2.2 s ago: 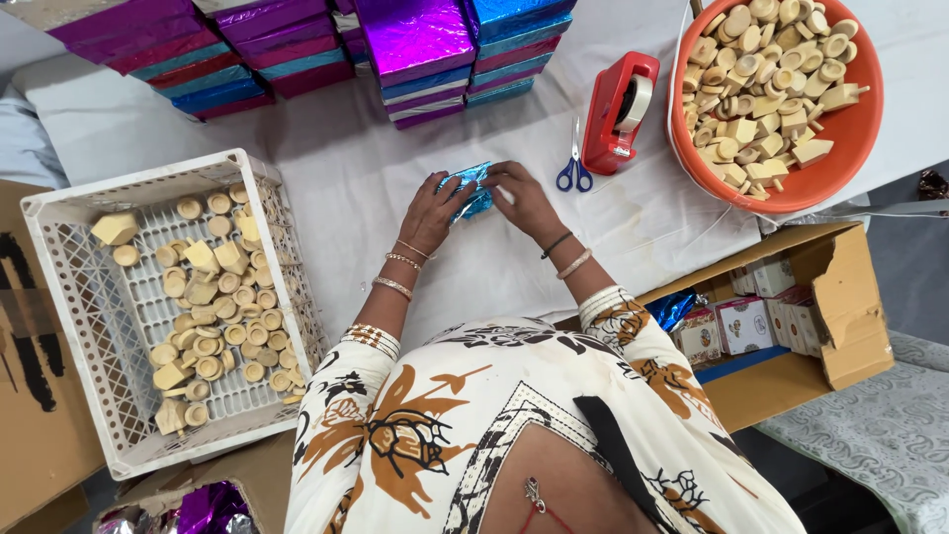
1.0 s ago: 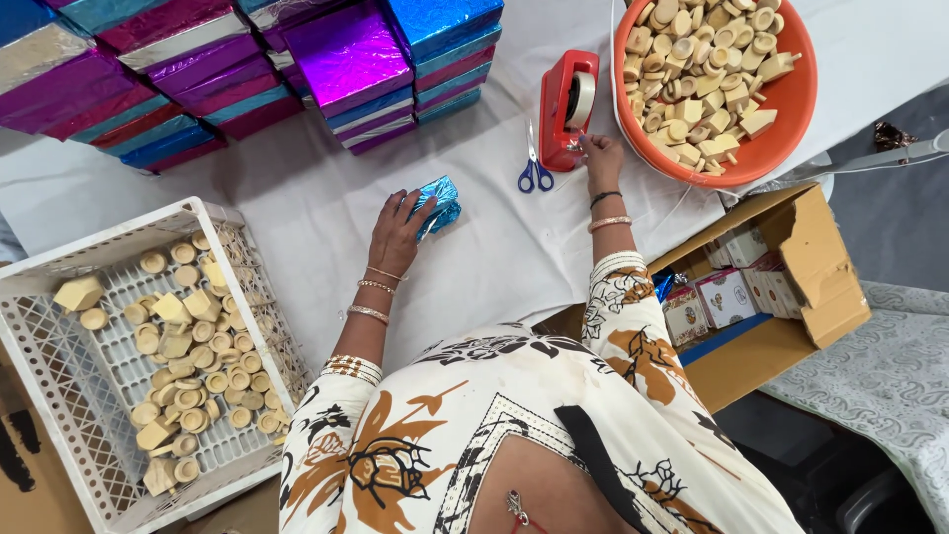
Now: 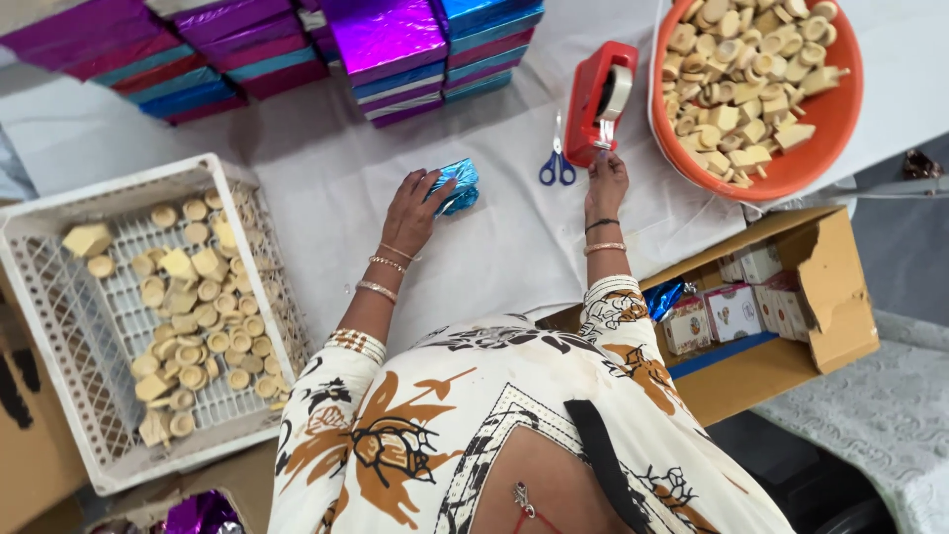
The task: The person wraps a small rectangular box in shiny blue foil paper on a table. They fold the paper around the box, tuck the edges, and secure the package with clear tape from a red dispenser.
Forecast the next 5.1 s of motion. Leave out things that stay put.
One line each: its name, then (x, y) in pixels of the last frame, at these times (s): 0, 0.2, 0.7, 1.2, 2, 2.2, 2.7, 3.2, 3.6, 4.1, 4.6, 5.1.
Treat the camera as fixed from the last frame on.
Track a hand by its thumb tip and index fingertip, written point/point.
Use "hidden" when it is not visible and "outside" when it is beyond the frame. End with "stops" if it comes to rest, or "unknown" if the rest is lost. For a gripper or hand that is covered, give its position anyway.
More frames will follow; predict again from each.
left hand: (426, 202)/(451, 179) (424, 201)/(451, 180) (423, 205)/(449, 181) (423, 207)/(449, 184) (431, 202)/(444, 181) (434, 200)/(432, 174) (426, 202)/(427, 189) stops
right hand: (604, 150)/(606, 150) (564, 186)/(568, 188) (464, 176)/(467, 173) (457, 178)/(459, 175) (467, 177)/(465, 165) (459, 189)/(450, 171) (460, 196)/(453, 172) (625, 150)/(628, 141) (613, 135)/(613, 137) (611, 140)/(620, 140) (609, 148)/(613, 150) (610, 149)/(610, 152)

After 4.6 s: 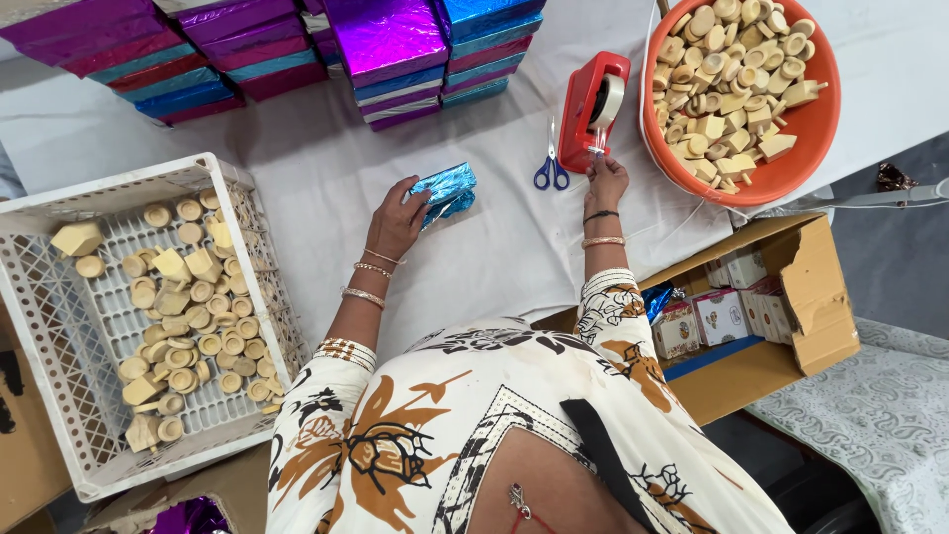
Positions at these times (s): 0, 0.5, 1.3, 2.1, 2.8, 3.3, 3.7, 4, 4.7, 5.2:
small box wrapped in shiny blue foil: (446, 193) (444, 191) (443, 191) (438, 190) (434, 196) (441, 193) (448, 189) (429, 179) (443, 192) (451, 191)
left hand: (427, 207)/(428, 191) (427, 205)/(427, 191) (426, 204)/(422, 192) (426, 206)/(422, 189) (427, 206)/(432, 184) (432, 207)/(430, 191) (435, 202)/(443, 176) (405, 195)/(373, 167) (439, 217)/(393, 167) (447, 203)/(430, 169)
right hand: (600, 153)/(604, 155) (602, 154)/(602, 156) (539, 195)/(541, 196) (437, 182)/(441, 180) (439, 185)/(445, 168) (452, 178)/(454, 166) (497, 178)/(501, 172) (469, 242)/(473, 221) (464, 209)/(465, 170) (468, 211)/(460, 164)

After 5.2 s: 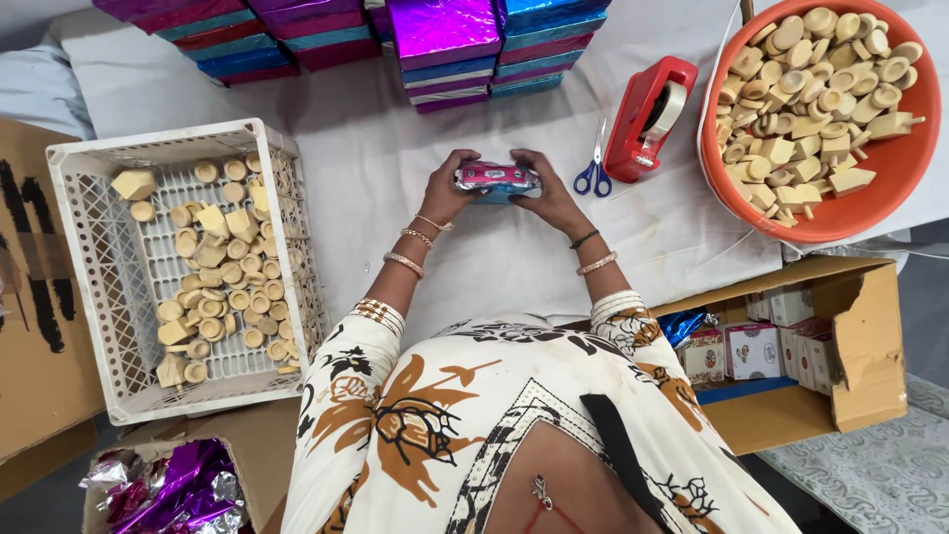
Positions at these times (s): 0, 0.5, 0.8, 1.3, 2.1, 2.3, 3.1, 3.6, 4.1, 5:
left hand: (489, 192)/(478, 157) (491, 189)/(479, 155) (490, 178)/(480, 158) (489, 178)/(482, 162) (486, 173)/(481, 162) (486, 173)/(480, 163) (467, 179)/(469, 170) (478, 168)/(460, 160) (468, 189)/(461, 187) (477, 202)/(483, 189)
right hand: (509, 203)/(508, 155) (508, 188)/(503, 169) (501, 174)/(507, 161) (522, 182)/(529, 171) (511, 167)/(529, 148) (497, 196)/(497, 188) (488, 199)/(483, 174) (489, 200)/(483, 172) (489, 200)/(483, 172) (488, 198)/(495, 167)

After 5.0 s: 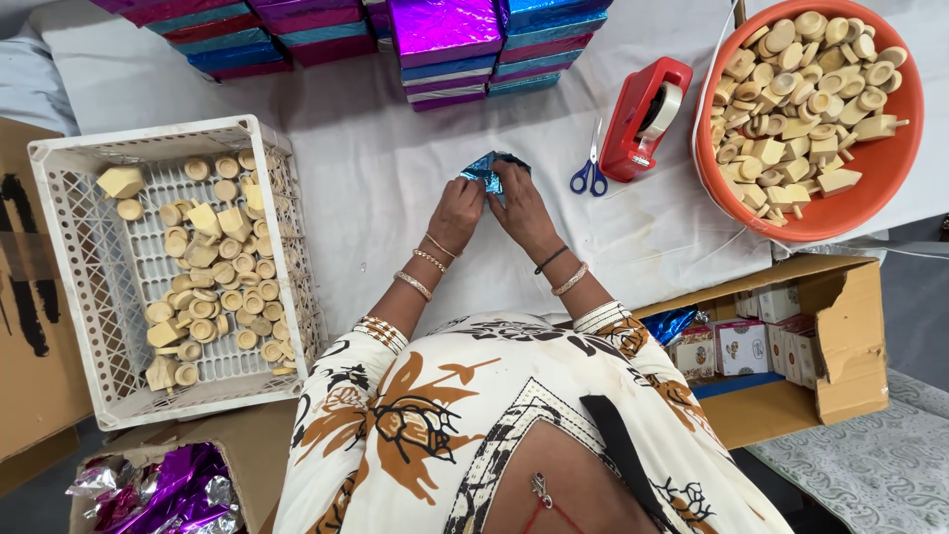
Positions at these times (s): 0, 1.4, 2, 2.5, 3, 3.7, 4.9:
left hand: (477, 200)/(483, 187) (486, 218)/(490, 183) (489, 219)/(494, 182) stops
right hand: (488, 196)/(495, 165) (503, 184)/(496, 168) (511, 146)/(507, 139) (516, 184)/(529, 171) (510, 182)/(514, 179) (516, 184)/(518, 163) (519, 134)/(517, 112)

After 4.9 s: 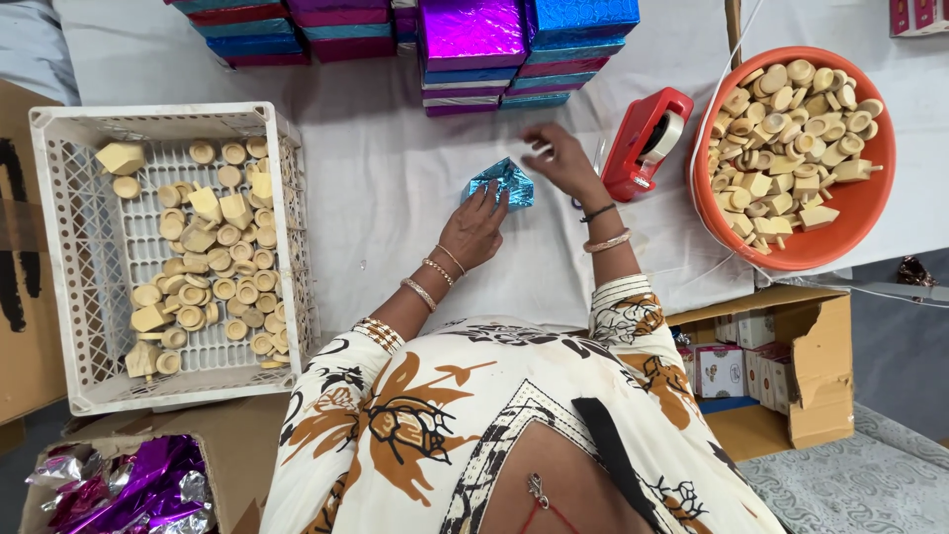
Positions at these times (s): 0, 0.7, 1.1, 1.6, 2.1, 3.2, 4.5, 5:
left hand: (495, 232)/(504, 190) (493, 231)/(503, 190) (493, 231)/(503, 189) (492, 231)/(500, 194) (483, 184)/(486, 165) (489, 175)/(497, 170) (490, 184)/(497, 174) (493, 189)/(496, 179)
right hand: (529, 148)/(529, 127) (533, 138)/(537, 137) (516, 184)/(525, 171) (513, 186)/(524, 171) (514, 189)/(521, 161) (520, 176)/(516, 169) (513, 186)/(511, 177) (529, 192)/(526, 175)

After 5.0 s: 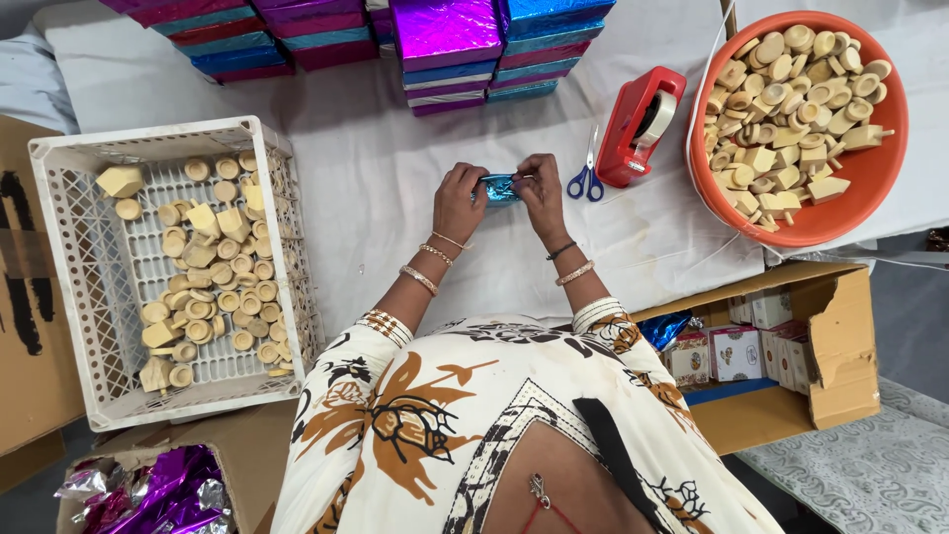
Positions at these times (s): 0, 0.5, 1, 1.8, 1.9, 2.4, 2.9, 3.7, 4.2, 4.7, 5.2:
left hand: (483, 184)/(485, 173) (483, 170)/(483, 167) (491, 183)/(482, 154) (491, 188)/(485, 168) (492, 189)/(484, 165) (492, 189)/(484, 164) (494, 188)/(483, 170) (493, 188)/(487, 177) (477, 170)/(478, 147) (479, 165)/(483, 158) (479, 169)/(482, 163)
right hand: (520, 183)/(515, 166) (510, 193)/(509, 182) (500, 182)/(511, 150) (504, 157)/(501, 152) (510, 151)/(505, 150) (498, 159)/(501, 151) (502, 170)/(499, 152) (503, 168)/(501, 153) (500, 172)/(500, 151) (502, 167)/(499, 156) (496, 170)/(502, 165)

